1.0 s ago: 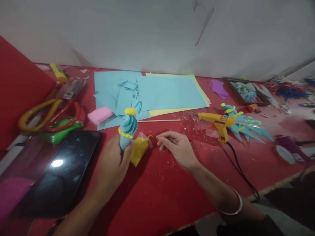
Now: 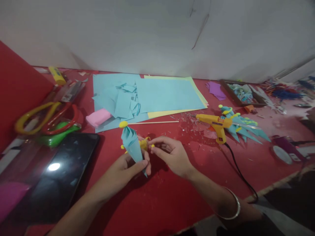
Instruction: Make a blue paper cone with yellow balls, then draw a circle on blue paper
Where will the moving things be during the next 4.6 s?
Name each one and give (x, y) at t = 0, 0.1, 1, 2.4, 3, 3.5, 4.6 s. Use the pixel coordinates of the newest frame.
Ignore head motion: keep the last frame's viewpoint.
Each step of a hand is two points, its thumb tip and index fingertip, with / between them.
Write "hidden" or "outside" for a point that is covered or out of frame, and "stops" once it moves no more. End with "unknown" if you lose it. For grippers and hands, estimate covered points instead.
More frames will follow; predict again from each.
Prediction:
blue paper cone with yellow balls: (132, 145) (130, 143) (131, 140) (133, 141) (149, 147) (154, 154) (145, 161)
left hand: (148, 158)/(147, 166) (148, 156)/(145, 165) (148, 154)/(149, 159) (151, 161)/(148, 169) (157, 169)/(147, 180) (158, 174)/(152, 179) (160, 183)/(149, 185)
right hand: (151, 149)/(149, 146) (151, 151)/(146, 147) (148, 159)/(143, 158) (163, 137)/(161, 137) (162, 141)/(160, 145) (164, 147)/(161, 151) (161, 169)/(159, 169)

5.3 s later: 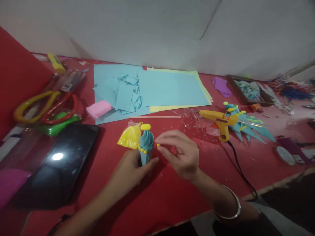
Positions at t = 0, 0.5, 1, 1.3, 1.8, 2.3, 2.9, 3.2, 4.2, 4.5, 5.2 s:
blue paper cone with yellow balls: (146, 144) (144, 142) (145, 143) (144, 142) (145, 142) (130, 135) (131, 131) (135, 132) (146, 136) (148, 137) (145, 138)
small yellow clay ball: (158, 145) (148, 150) (146, 153) (147, 151) (147, 150) (152, 141) (156, 133) (159, 128) (150, 147) (151, 148) hidden
left hand: (158, 157)/(147, 168) (157, 157)/(148, 166) (157, 158)/(149, 167) (155, 157)/(146, 166) (156, 157)/(150, 165) (150, 147)/(143, 160) (150, 143)/(148, 146) (151, 145)/(149, 150) (155, 155)/(152, 162) (156, 157)/(151, 165) (155, 157)/(151, 165)
right hand: (157, 148)/(152, 146) (152, 154)/(144, 155) (149, 153)/(146, 154) (149, 154)/(146, 151) (151, 151)/(147, 151) (147, 155)/(140, 149) (158, 138)/(155, 143) (161, 129)/(158, 130) (154, 150)/(149, 150) (154, 149)/(151, 149) (154, 150)/(151, 147)

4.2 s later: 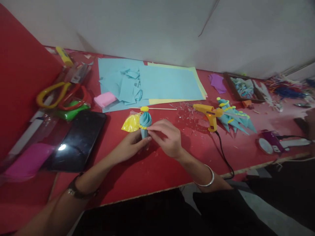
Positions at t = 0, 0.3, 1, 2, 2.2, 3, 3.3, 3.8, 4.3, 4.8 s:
small yellow clay ball: (147, 129) (148, 130) hidden (193, 141) (193, 140) (163, 131) (146, 126) (146, 126) stops
left hand: (151, 137)/(149, 143) (152, 138)/(148, 145) (152, 139)/(148, 145) (151, 134)/(149, 136) (150, 135)/(150, 136) (151, 133)/(148, 134) (152, 135)/(149, 136) (151, 136)/(149, 137) stops
right hand: (150, 131)/(147, 131) (150, 131)/(148, 131) (150, 132)/(148, 129) (192, 143)/(190, 136) (192, 142)/(192, 143) (150, 127)/(147, 128) (150, 126)/(146, 126) (150, 126)/(146, 127) (150, 127)/(148, 125) (148, 128)/(148, 127)

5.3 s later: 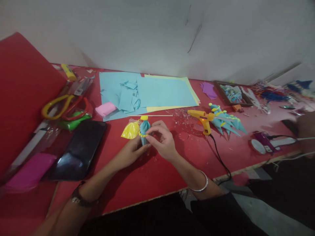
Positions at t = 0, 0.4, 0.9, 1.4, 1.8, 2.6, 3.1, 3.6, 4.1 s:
blue paper cone with yellow balls: (144, 131) (122, 121) (123, 120) (124, 117) (125, 118) (123, 117) (128, 121) (140, 135) (141, 133)
small yellow clay ball: hidden hidden hidden hidden hidden (144, 118) (144, 125) hidden hidden
left hand: (150, 144)/(150, 144) (134, 131)/(134, 137) (130, 127)/(130, 133) (130, 128)/(130, 133) (131, 128)/(129, 133) (130, 128)/(128, 134) (139, 134)/(137, 139) (148, 155)/(146, 158) (149, 152)/(149, 152)
right hand: (147, 135)/(147, 135) (152, 131)/(146, 123) (144, 122)/(136, 117) (137, 125)/(133, 123) (136, 126)/(135, 125) (146, 116)/(143, 115) (145, 124)/(143, 124) (151, 121)/(149, 120) (151, 122)/(151, 125)

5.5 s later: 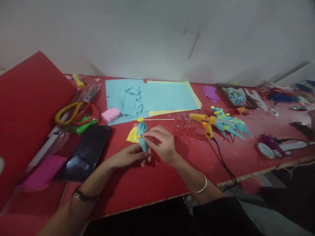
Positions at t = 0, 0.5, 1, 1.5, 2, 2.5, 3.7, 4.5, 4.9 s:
blue paper cone with yellow balls: (142, 135) (143, 135) (143, 136) (146, 136) (147, 137) (144, 136) (123, 121) stops
plastic bag of yellow clay: (132, 135) (132, 135) (132, 135) (132, 135) (132, 135) (132, 135) (136, 138) (135, 140) (134, 142)
left hand: (152, 154)/(149, 158) (153, 153)/(149, 160) (152, 154)/(148, 160) (153, 152)/(148, 161) (151, 152)/(146, 154) (151, 152)/(146, 156) (132, 128)/(134, 135) (131, 128)/(132, 137) (132, 129)/(131, 137)
right hand: (145, 138)/(141, 138) (144, 137)/(141, 138) (145, 136)/(144, 135) (147, 132)/(149, 120) (147, 132)/(149, 119) (145, 141)/(145, 120) (142, 131)/(136, 131) (141, 130)/(136, 125) (136, 138)/(137, 132)

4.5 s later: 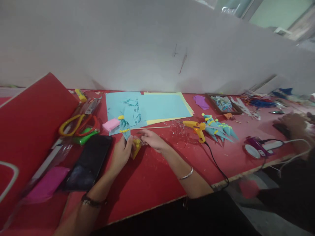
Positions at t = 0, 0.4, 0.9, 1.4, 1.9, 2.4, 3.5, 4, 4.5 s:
right hand: (141, 138)/(136, 134) (137, 145)/(137, 139) (138, 152)/(137, 146) (140, 146)/(138, 143) (140, 147)/(142, 149) (145, 138)/(145, 139) (147, 138)/(145, 138) (149, 135)/(145, 134) (148, 135)/(145, 136)

